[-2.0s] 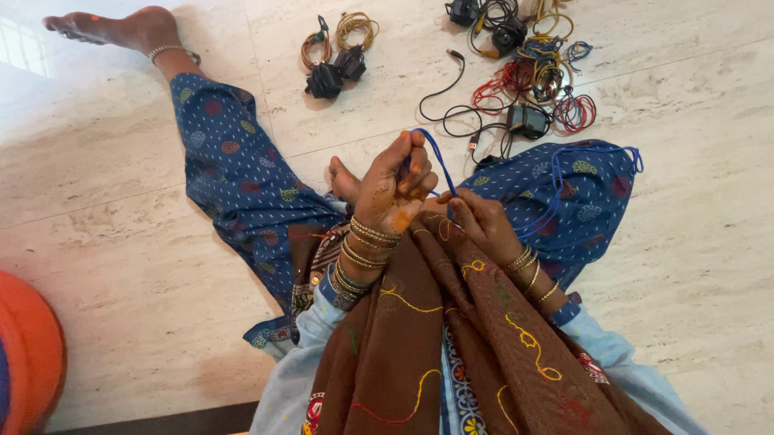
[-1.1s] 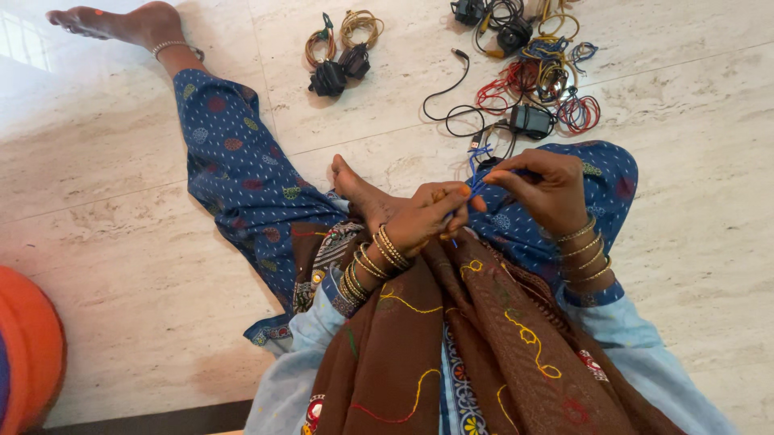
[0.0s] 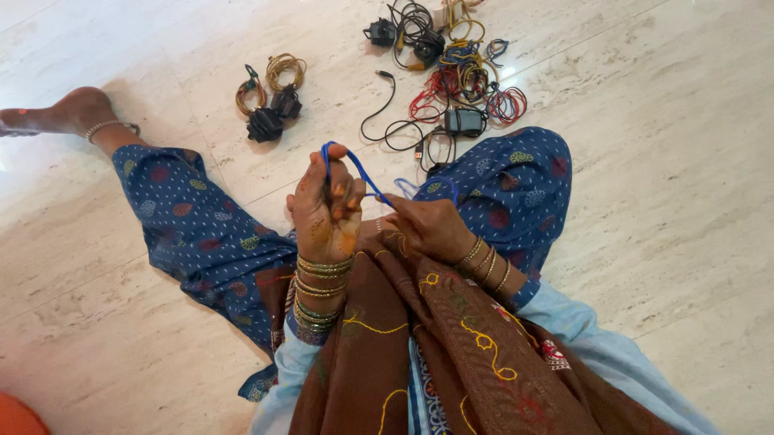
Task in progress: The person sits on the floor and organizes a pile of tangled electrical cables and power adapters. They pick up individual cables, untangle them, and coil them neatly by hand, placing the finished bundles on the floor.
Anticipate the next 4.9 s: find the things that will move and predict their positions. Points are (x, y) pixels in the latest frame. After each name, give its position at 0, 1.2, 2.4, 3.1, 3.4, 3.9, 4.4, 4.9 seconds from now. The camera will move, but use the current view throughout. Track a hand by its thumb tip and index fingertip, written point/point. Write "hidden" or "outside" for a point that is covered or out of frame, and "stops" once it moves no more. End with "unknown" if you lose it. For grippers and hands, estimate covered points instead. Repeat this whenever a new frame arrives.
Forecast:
blue cable: (353, 164) (414, 208) (381, 177) (377, 170) (411, 195) (399, 200) (372, 186) (364, 182)
left hand: (308, 157)/(339, 155) (411, 193)/(426, 214) (354, 170)/(375, 176) (377, 166)/(392, 164) (409, 190)/(419, 201) (383, 194)/(405, 207) (342, 178)/(367, 187) (330, 174)/(355, 179)
right hand: (389, 222)/(383, 196) (430, 186)/(429, 183) (402, 207)/(394, 188) (401, 236)/(398, 223) (420, 209)/(422, 193) (413, 182)/(414, 177) (403, 206)/(397, 204) (418, 204)/(406, 208)

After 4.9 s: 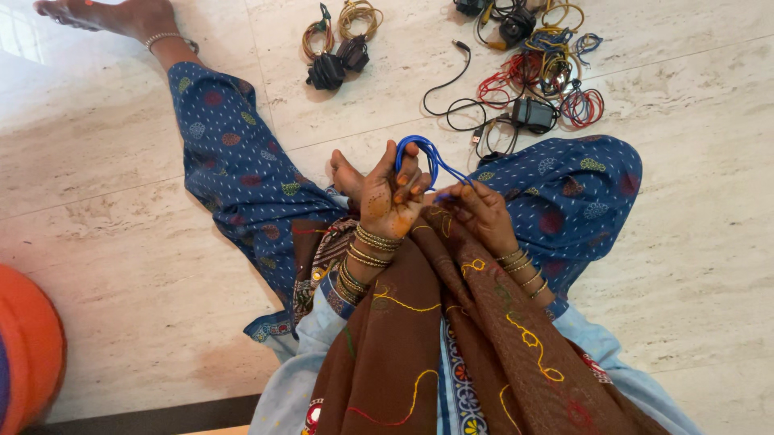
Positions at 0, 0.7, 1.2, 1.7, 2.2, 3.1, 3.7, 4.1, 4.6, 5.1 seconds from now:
blue cable: (418, 157) (415, 144) (457, 187) (455, 184) (454, 186) (450, 191) (443, 179) (433, 181) (440, 198) (446, 211)
left hand: (387, 142)/(413, 152) (408, 132)/(430, 128) (451, 180)/(472, 190) (438, 175)/(456, 193) (440, 172)/(458, 196) (445, 192)/(441, 167) (437, 177)/(435, 174) (431, 176)/(434, 182) (439, 190)/(448, 183) (445, 200)/(452, 198)
right hand: (467, 190)/(453, 191) (445, 221)/(438, 201) (486, 164)/(482, 153) (456, 156)/(450, 154) (452, 157)/(447, 154) (458, 164)/(456, 159) (452, 192)/(448, 164) (448, 195)/(447, 185) (470, 183)/(474, 178) (466, 164)/(462, 157)

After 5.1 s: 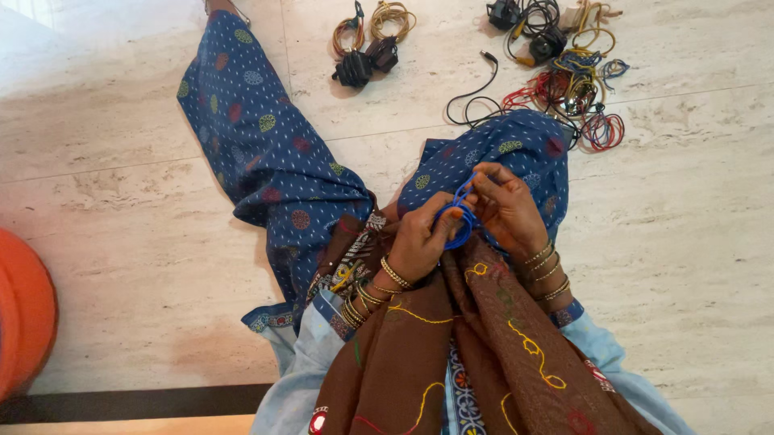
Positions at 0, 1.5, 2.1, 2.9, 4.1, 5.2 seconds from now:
blue cable: (457, 222) (461, 199) (464, 205) (457, 194) (453, 204) (476, 233)
left hand: (459, 211)/(466, 209) (450, 188)/(457, 177) (459, 192)/(467, 183) (456, 188)/(451, 180) (456, 195)/(457, 192) (478, 233)/(487, 220)
right hand: (481, 177)/(477, 169) (465, 212)/(462, 195) (479, 215)/(490, 193) (460, 209)/(481, 191) (473, 206)/(469, 195) (504, 190)/(501, 186)

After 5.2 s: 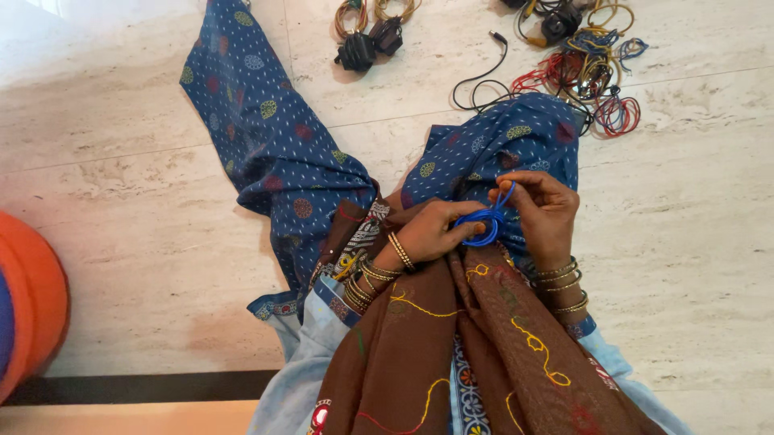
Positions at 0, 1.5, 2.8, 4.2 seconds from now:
blue cable: (479, 226) (452, 193) (466, 207) (461, 204)
left hand: (481, 226)/(490, 212) (457, 184)/(456, 195) (464, 220)/(457, 186) (460, 201)/(457, 183)
right hand: (508, 181)/(505, 177) (467, 201)/(468, 167) (481, 206)/(478, 190) (466, 221)/(474, 177)

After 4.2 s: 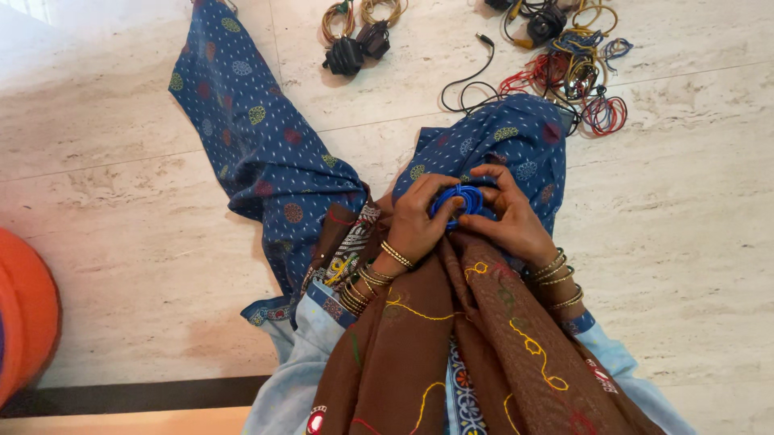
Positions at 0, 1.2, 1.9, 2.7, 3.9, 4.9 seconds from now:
blue cable: (460, 203) (465, 187) (460, 184) (464, 180) stops
left hand: (459, 200)/(455, 182) (444, 180)/(457, 174) (440, 178)/(450, 170) (446, 178)/(453, 168) (470, 193)/(464, 178) (464, 189)/(463, 163)
right hand: (465, 220)/(473, 176) (480, 180)/(483, 176) (474, 186)/(473, 176) (462, 191)/(467, 180) (480, 183)/(485, 176) (479, 181)/(484, 174)

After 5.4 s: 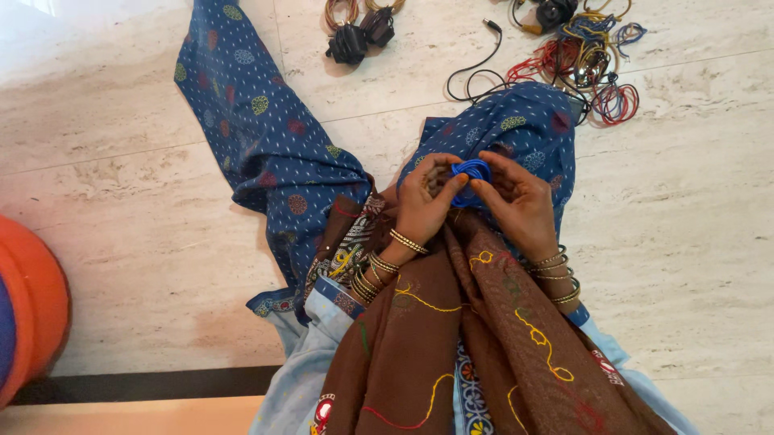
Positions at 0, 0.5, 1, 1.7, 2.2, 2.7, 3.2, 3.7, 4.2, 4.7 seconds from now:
blue cable: (470, 178) (464, 180) (454, 181) (432, 136) (427, 54) (408, 6) (401, 6) stops
left hand: (464, 176)/(459, 160) (457, 173)/(459, 161) (452, 173)/(450, 159) (421, 129)/(420, 117) (389, 73)/(389, 78) (372, 25)/(394, 34) (372, 40)/(388, 50) (426, 67)/(431, 73) (442, 97)/(438, 108) (468, 97)/(462, 108)
right hand: (476, 183)/(480, 153) (477, 181)/(483, 152) (465, 184)/(467, 157) (443, 134)/(443, 109) (436, 51)/(443, 40) (419, 7)/outside (434, 7)/outside (427, 46)/(432, 36) (522, 97)/(530, 83) (557, 175)/(570, 149)

